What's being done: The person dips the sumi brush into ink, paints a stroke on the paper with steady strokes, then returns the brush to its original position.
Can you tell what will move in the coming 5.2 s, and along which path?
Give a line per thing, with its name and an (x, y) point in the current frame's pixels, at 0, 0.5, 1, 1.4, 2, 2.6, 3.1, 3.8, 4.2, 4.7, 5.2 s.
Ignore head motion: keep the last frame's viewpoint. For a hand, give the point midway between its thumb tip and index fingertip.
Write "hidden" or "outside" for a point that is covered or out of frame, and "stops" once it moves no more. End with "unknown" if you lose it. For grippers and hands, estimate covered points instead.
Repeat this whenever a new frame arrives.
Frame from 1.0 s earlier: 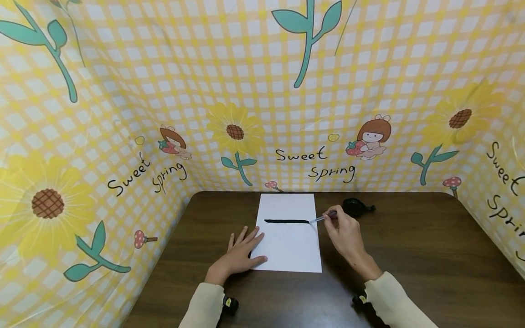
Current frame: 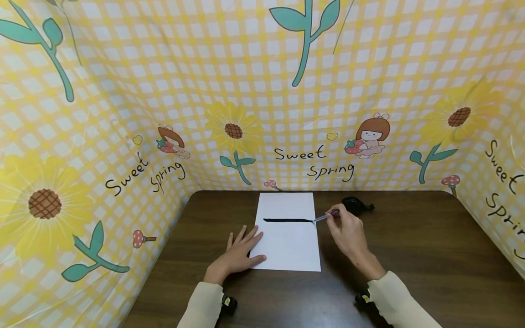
sumi ink brush: (326, 216) (329, 215) (335, 212) (341, 209) (350, 204) (361, 199) (368, 195) (374, 190) (375, 190) (371, 194) (368, 199)
right hand: (318, 212) (321, 211) (327, 209) (333, 206) (345, 200) (355, 195) (362, 192) (364, 189) (363, 189) (359, 194) (356, 199)

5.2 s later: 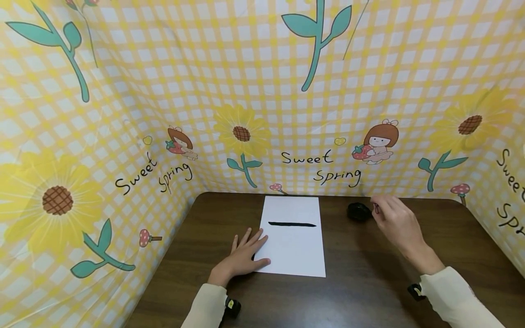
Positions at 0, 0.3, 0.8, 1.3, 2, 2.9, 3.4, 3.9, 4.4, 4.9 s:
sumi ink brush: (376, 205) (374, 209) (373, 210) (373, 213) (374, 216) (372, 222) stops
right hand: (363, 204) (362, 207) (357, 213) (356, 220) (359, 228) (361, 236) (361, 238) (361, 241) stops

